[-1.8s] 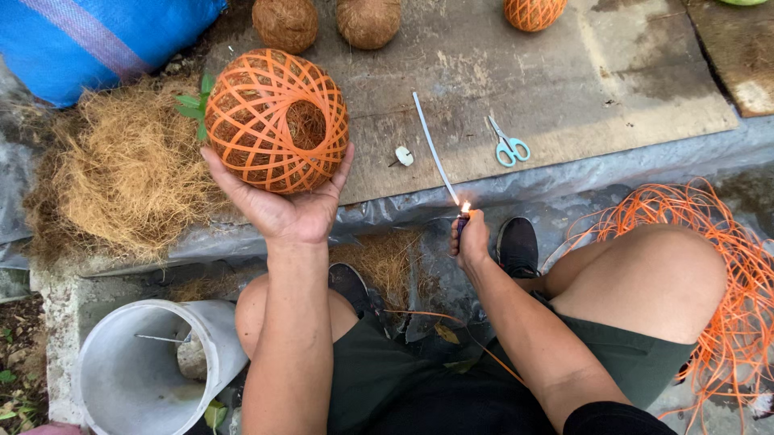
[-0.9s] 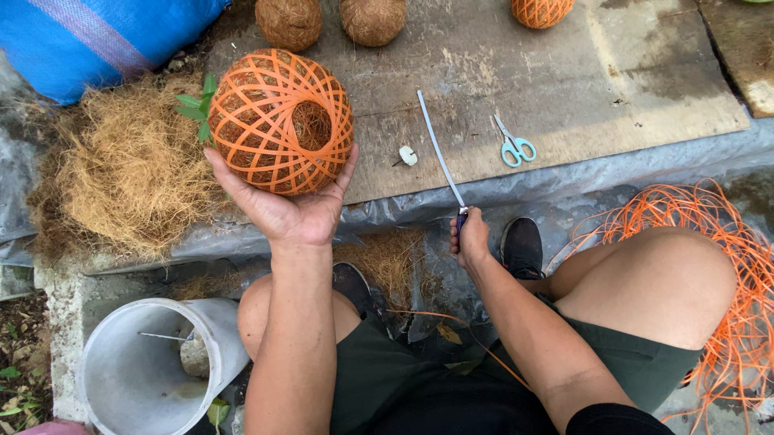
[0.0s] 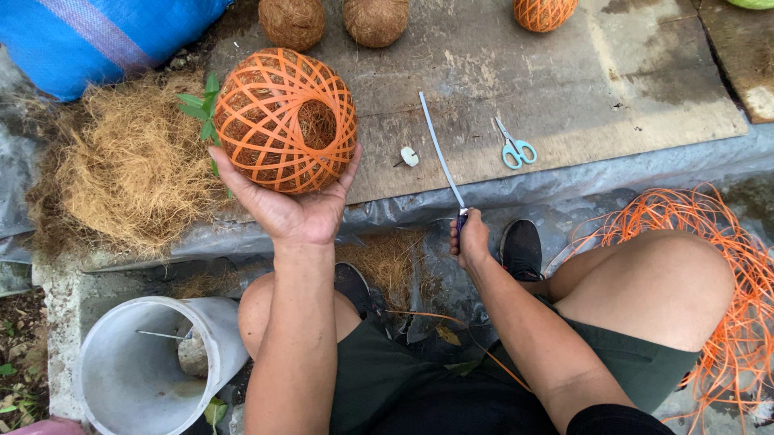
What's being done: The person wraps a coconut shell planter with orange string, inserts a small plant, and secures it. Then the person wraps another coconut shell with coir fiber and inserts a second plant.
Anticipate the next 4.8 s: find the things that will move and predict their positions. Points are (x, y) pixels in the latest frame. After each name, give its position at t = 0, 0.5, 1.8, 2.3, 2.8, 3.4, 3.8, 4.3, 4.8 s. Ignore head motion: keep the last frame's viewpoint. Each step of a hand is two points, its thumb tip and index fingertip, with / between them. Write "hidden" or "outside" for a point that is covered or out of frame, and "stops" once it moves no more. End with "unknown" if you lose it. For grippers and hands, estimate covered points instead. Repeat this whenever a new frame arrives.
orange string-wrapped coir planter with plant: (285, 121) (285, 121) (284, 120) (295, 122) (336, 133) (344, 134) stops
long white glue stick: (438, 150) (438, 150) (437, 148) (495, 63) (575, 98) (564, 132) (562, 154) (560, 170) (560, 173)
purple lighter: (461, 226) (461, 225) (482, 161) (482, 161) hidden hidden hidden hidden hidden
left hand: (209, 159)/(261, 109) (210, 159)/(259, 112) (197, 153)/(265, 103) (209, 149)/(275, 105) (252, 141)/(325, 111) (264, 142)/(330, 116) stops
right hand: (472, 206)/(454, 223) (473, 207)/(455, 223) (443, 184)/(457, 175) (462, 95)/(463, 100) (403, 151)/(406, 133) (393, 153)/(397, 136) (387, 158)/(391, 140) stops

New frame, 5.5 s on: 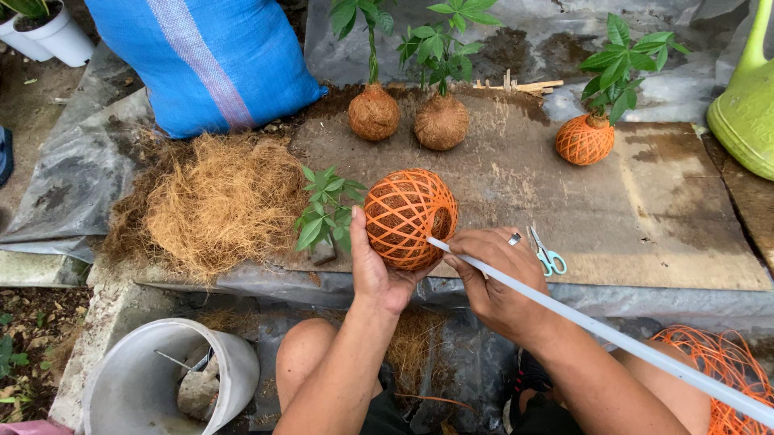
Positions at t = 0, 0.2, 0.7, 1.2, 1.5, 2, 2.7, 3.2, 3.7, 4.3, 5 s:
long white glue stick: (593, 325) (580, 334) (536, 334) (556, 329) (557, 328) (542, 331) (534, 335) (499, 335) (483, 333) (570, 177) (494, 278)
right hand: (448, 258)/(456, 247) (449, 257)/(456, 248) (450, 259)/(455, 246) (451, 252)/(460, 241) (453, 249)/(461, 240) (452, 253)/(458, 242) (460, 248)/(463, 238) (472, 257)/(458, 242) (455, 261)/(447, 249) (487, 223)/(484, 236) (459, 294)/(455, 284)

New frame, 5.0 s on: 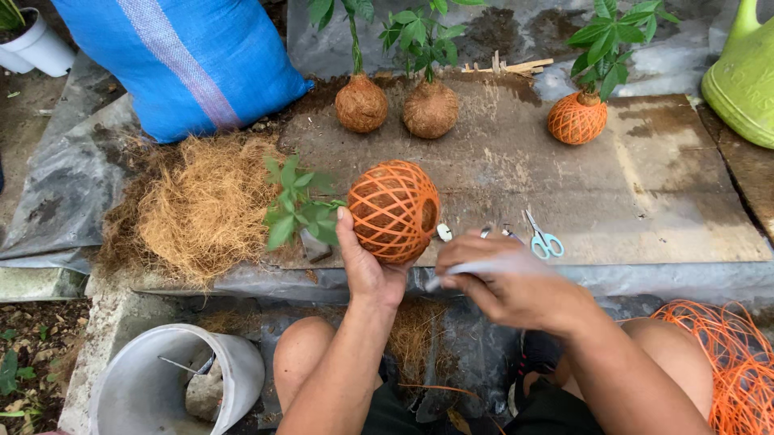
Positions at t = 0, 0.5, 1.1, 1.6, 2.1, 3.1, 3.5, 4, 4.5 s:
orange string-wrapped coir planter with plant: (393, 211) (353, 198) (392, 213) (450, 220) (545, 188) (521, 196) (533, 210) stops
long white glue stick: (481, 268) (488, 194) (504, 284) stops
left hand: (337, 214)/(374, 196) (289, 215)/(334, 186) (315, 202)/(374, 183) (383, 199)/(430, 190) (461, 171)/(476, 151) (525, 246)/(449, 152) (534, 267)/(452, 167) stops
right hand: (449, 285)/(444, 275) (474, 243)/(484, 244) (471, 194)/(462, 182) (473, 258)/(500, 174) (596, 243)/(611, 139) (525, 249)/(588, 166) (537, 277)/(605, 187) stops

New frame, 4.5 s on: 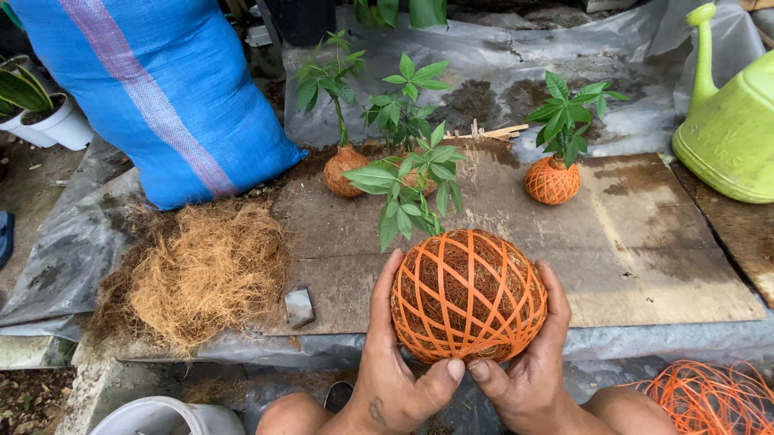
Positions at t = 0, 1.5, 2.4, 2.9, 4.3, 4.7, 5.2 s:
orange string-wrapped coir planter with plant: (468, 296) (462, 290) (467, 295) (469, 296) (469, 300) (476, 315) (466, 293)
left hand: (454, 359)/(397, 255) (450, 347)/(394, 250) (453, 353)/(395, 254) (454, 357)/(395, 255) (479, 362)/(390, 267) (488, 373)/(385, 279) (470, 346)/(389, 263)
right hand: (476, 362)/(543, 269) (490, 344)/(534, 261) (492, 352)/(542, 266) (494, 355)/(545, 268) (499, 366)/(544, 277) (511, 392)/(563, 296) (492, 353)/(538, 270)

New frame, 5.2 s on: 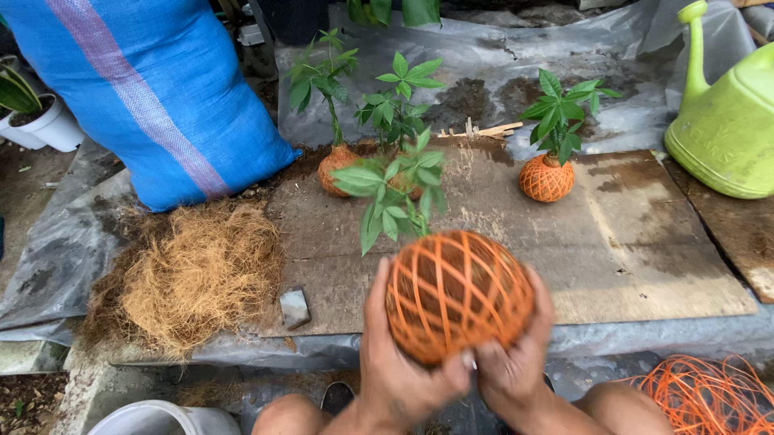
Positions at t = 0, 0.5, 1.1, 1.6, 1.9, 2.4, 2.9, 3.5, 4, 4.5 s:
orange string-wrapped coir planter with plant: (460, 296) (470, 290) (445, 303) (447, 304) (454, 312) (434, 308) (458, 289) (459, 288) (456, 289) (457, 282)
left hand: (464, 349)/(382, 266) (463, 346)/(395, 249) (390, 303)/(393, 253) (382, 298)/(396, 251) (409, 293)/(412, 260) (369, 260)/(409, 257) (385, 273)/(409, 252) (405, 282)/(411, 252) (408, 287)/(412, 259) (448, 330)/(393, 248)
right hand: (485, 356)/(532, 271) (544, 291)/(480, 250) (524, 293)/(479, 250) (538, 266)/(472, 246) (513, 265)/(475, 257) (459, 321)/(452, 255) (512, 275)/(463, 250) (519, 257)/(460, 253) (520, 253)/(451, 259) (516, 255)/(442, 255)

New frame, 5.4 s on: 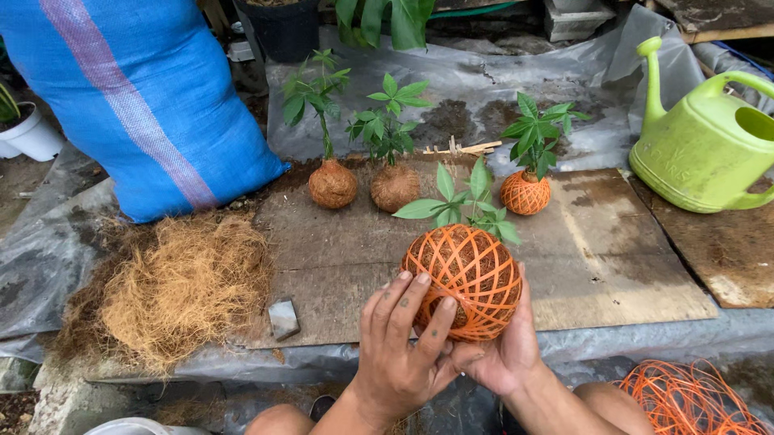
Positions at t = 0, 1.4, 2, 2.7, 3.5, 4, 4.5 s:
orange string-wrapped coir planter with plant: (462, 282) (467, 278) (467, 277) (442, 285) (437, 318) (461, 308) (466, 305)
left hand: (480, 357)/(449, 301) (475, 349)/(457, 304) (464, 349)/(393, 266) (394, 317)/(430, 274) (387, 332)/(388, 263) (485, 364)/(402, 281) (470, 344)/(404, 275)
right hand: (524, 268)/(448, 265) (530, 264)/(454, 258) (540, 262)/(469, 254) (476, 327)/(478, 250) (460, 375)/(470, 264) (531, 259)/(458, 252) (506, 243)/(444, 261)

